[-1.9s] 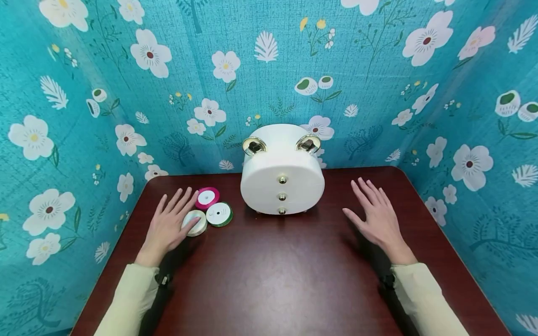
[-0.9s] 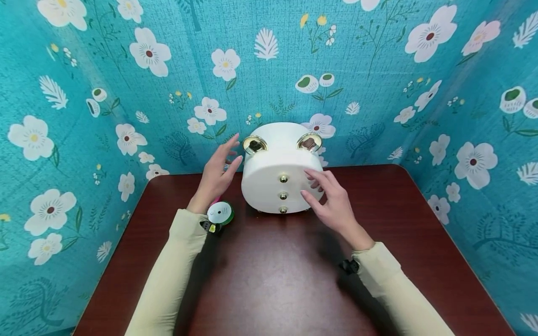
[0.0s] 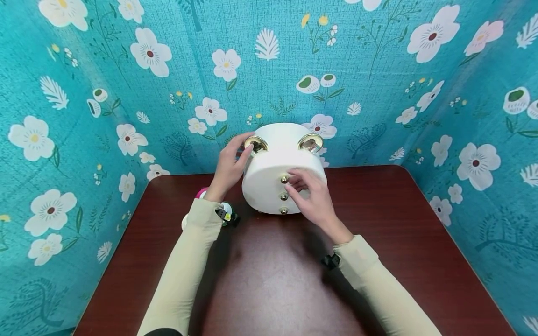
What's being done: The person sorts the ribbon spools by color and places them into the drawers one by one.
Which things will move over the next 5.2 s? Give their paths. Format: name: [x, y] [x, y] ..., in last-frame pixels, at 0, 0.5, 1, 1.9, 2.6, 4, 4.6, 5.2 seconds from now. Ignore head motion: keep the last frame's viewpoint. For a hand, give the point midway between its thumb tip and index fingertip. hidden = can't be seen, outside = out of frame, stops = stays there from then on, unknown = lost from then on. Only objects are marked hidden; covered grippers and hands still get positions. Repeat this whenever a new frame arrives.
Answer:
white arched top drawer with gold knob: [284, 176] [284, 176] [284, 177] [284, 178] [284, 180] [286, 189] [286, 196] [286, 197]
right hand: [291, 179] [287, 181] [286, 181] [286, 181] [287, 185] [289, 200] [290, 208] [290, 211]

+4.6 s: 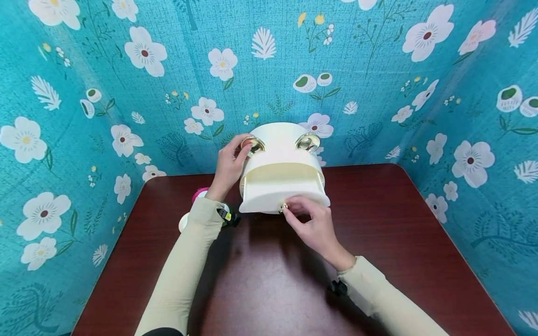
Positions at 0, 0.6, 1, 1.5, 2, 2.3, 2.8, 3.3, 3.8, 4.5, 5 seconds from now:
left hand: [257, 140] [257, 140] [256, 140] [248, 145] [221, 165] [207, 180] [207, 190] [213, 192] [213, 192] [211, 193] [209, 193]

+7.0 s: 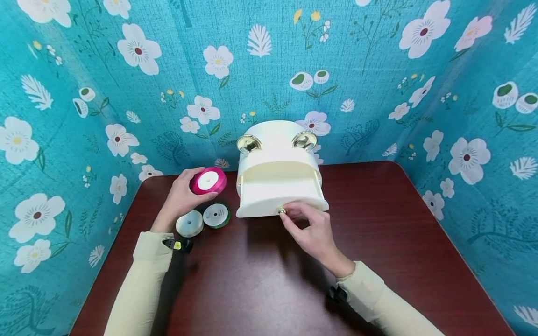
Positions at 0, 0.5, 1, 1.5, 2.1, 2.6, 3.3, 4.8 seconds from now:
pink ribbon spool: [208, 181] [215, 181] [223, 180] [240, 179] [252, 180] [260, 180] [270, 186] [274, 191]
left hand: [213, 182] [219, 182] [228, 180] [245, 180] [257, 180] [265, 181] [275, 187] [282, 193]
right hand: [286, 213] [286, 214] [285, 214] [286, 215] [285, 217] [286, 221] [287, 223] [286, 228]

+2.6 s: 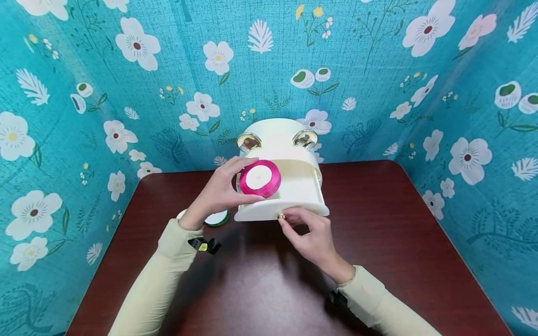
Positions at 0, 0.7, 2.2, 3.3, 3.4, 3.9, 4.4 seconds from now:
pink ribbon spool: [260, 179] [271, 185] [274, 190] stops
left hand: [265, 180] [275, 185] [282, 191] [268, 167] [260, 155] [250, 142] [251, 144]

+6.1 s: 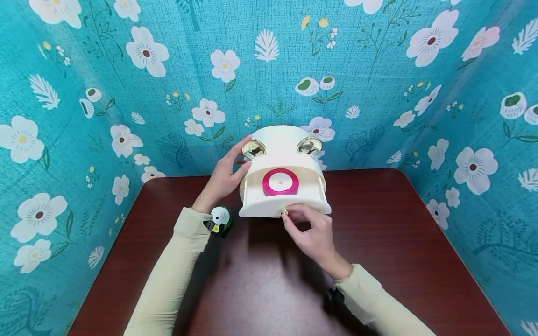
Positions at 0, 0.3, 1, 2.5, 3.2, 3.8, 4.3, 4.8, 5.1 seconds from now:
white arched top drawer with gold knob: [285, 202] [284, 199] [284, 191] [283, 181] stops
right hand: [289, 215] [288, 211] [287, 200] [287, 185] stops

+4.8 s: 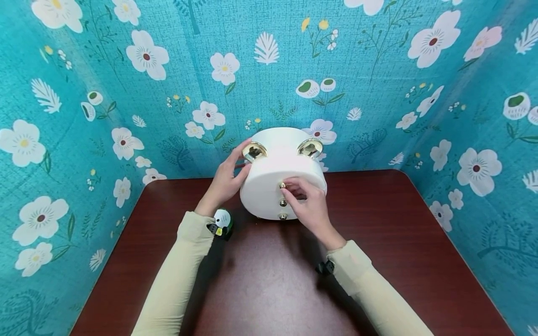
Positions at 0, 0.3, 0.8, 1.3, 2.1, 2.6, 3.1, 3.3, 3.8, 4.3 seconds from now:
right hand: [287, 186] [287, 186] [294, 195] [292, 204] [286, 204] [286, 203] [286, 205] [286, 206] [286, 209] [288, 213]

